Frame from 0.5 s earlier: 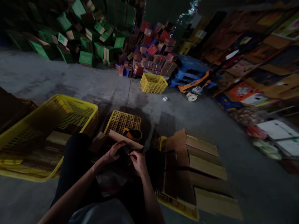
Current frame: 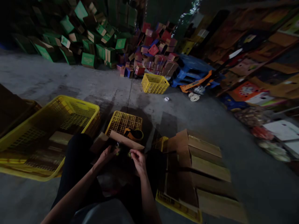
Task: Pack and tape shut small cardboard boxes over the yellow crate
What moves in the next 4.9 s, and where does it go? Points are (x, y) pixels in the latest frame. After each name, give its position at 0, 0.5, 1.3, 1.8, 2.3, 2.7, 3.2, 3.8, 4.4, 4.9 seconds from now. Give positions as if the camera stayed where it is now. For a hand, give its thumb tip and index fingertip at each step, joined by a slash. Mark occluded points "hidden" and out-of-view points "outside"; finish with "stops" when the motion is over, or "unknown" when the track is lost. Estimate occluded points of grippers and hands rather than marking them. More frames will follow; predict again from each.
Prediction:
plastic-wrapped spotted yellow-green fruit: (123, 152) (125, 155) (119, 154) (123, 155) (126, 159) hidden hidden hidden hidden hidden
left hand: (117, 150)/(115, 148) (116, 148)/(118, 142) (116, 147)/(121, 146) (115, 147)/(120, 145) (118, 152)/(121, 151) (117, 151)/(118, 147) (118, 150)/(119, 146) (110, 147)/(112, 143) (109, 145)/(107, 139) unknown

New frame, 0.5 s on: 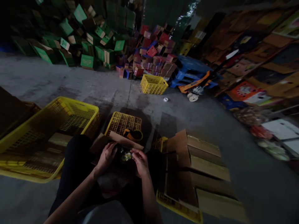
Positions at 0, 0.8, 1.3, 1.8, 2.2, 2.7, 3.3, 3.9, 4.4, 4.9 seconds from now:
plastic-wrapped spotted yellow-green fruit: (125, 156) (119, 154) (122, 155) (126, 160) hidden hidden hidden hidden hidden hidden
left hand: (116, 148)/(118, 143) (116, 147)/(121, 146) (115, 148)/(120, 146) (118, 152)/(120, 151) (117, 152)/(118, 148) (118, 150)/(118, 147) (110, 148)/(111, 144) (109, 145)/(107, 140) unknown

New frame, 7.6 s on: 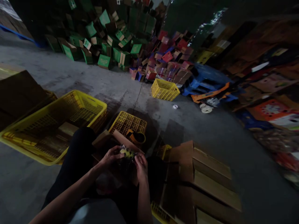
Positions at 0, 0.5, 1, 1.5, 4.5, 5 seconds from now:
left hand: (124, 154)/(124, 149) (124, 156)/(127, 146) (125, 158)/(126, 146) (126, 161)/(128, 148) unknown
right hand: (136, 156)/(136, 154) (136, 157)/(136, 153) (134, 158)/(135, 153) (135, 158)/(135, 152) (120, 163)/(118, 159) (122, 163)/(119, 160)

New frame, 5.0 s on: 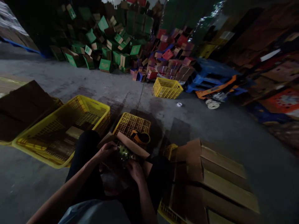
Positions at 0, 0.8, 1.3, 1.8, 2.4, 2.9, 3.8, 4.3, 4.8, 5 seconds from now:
plastic-wrapped spotted yellow-green fruit: (124, 152) (128, 155) (128, 158) (130, 156) (131, 157) (131, 157) (128, 157) hidden hidden hidden
left hand: (117, 147)/(116, 147) (125, 159)/(125, 146) (126, 153)/(130, 156) (125, 155)/(128, 152) (124, 151)/(127, 149) (125, 154)/(126, 151) (127, 153)/(128, 150) (117, 148)/(117, 140) (119, 157)/(121, 149) (119, 156)/(121, 148)
right hand: (127, 164)/(125, 162) (135, 158)/(135, 156) (136, 159)/(136, 152) (137, 157)/(138, 154) (139, 157)/(139, 155) (140, 156)/(140, 154) (136, 157)/(135, 155) (133, 157)/(132, 153) (122, 162)/(119, 161) (120, 161)/(117, 160)

